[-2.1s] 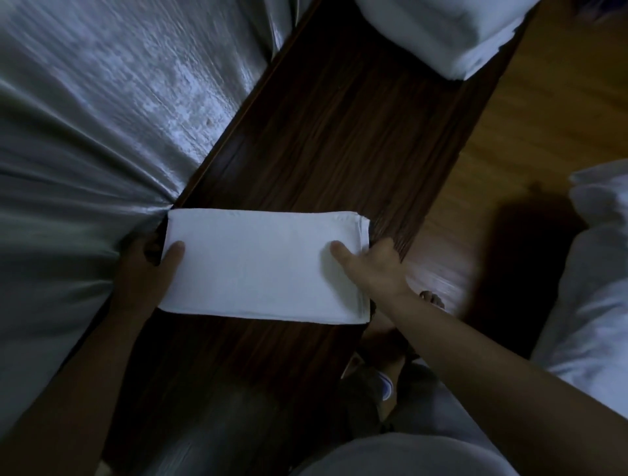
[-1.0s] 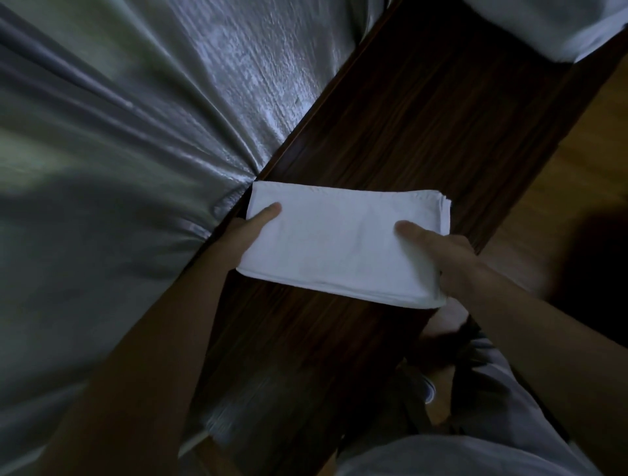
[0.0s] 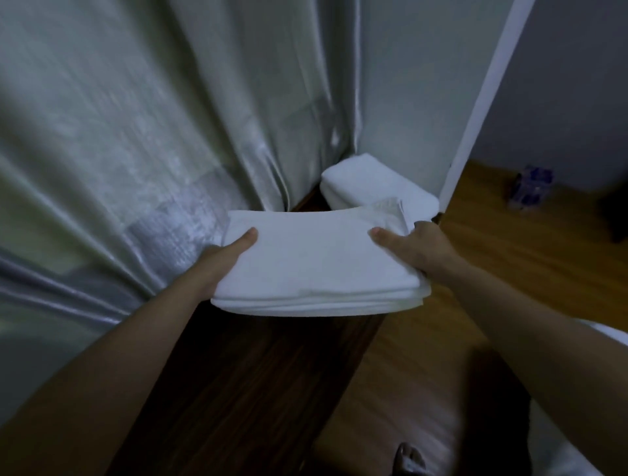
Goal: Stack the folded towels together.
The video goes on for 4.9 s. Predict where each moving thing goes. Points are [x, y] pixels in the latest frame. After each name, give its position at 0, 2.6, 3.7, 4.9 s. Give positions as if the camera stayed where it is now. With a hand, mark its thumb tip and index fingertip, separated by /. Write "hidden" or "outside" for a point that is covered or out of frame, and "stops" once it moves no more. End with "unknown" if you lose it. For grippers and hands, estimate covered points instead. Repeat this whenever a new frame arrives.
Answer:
small stack of folded white towels: [320, 257] [386, 171] [393, 163] [395, 180]
left hand: [257, 230]/[248, 250] [368, 137]/[355, 146] [395, 165]/[364, 152] [331, 172]/[328, 183]
right hand: [372, 222]/[400, 234] [428, 177]/[418, 187] [424, 165]/[414, 167] [336, 163]/[324, 153]

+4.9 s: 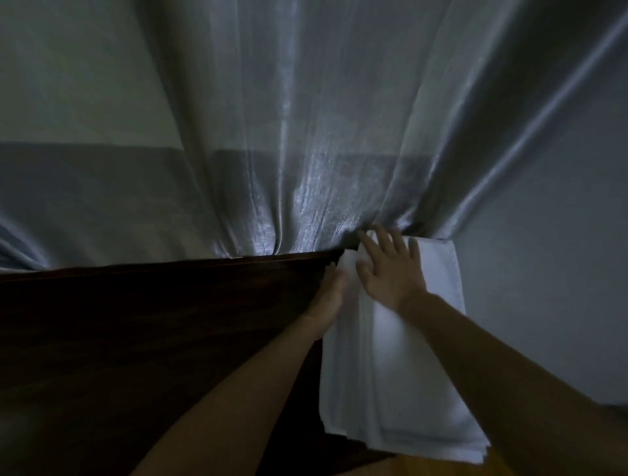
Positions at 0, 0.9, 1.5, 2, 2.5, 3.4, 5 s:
small stack of folded white towels: [417, 348] [415, 335] [416, 345] [411, 336] [413, 325] [429, 348] hidden
left hand: [345, 263]/[344, 264] [357, 268]/[351, 249] [351, 260]/[345, 245] [379, 286]/[371, 252] [378, 290]/[359, 273] [399, 319]/[392, 336] unknown
right hand: [360, 257]/[365, 230] [363, 228]/[380, 242] [356, 229]/[374, 240] [392, 260]/[402, 238] [398, 355]/[411, 318] [453, 426]/[445, 456] unknown

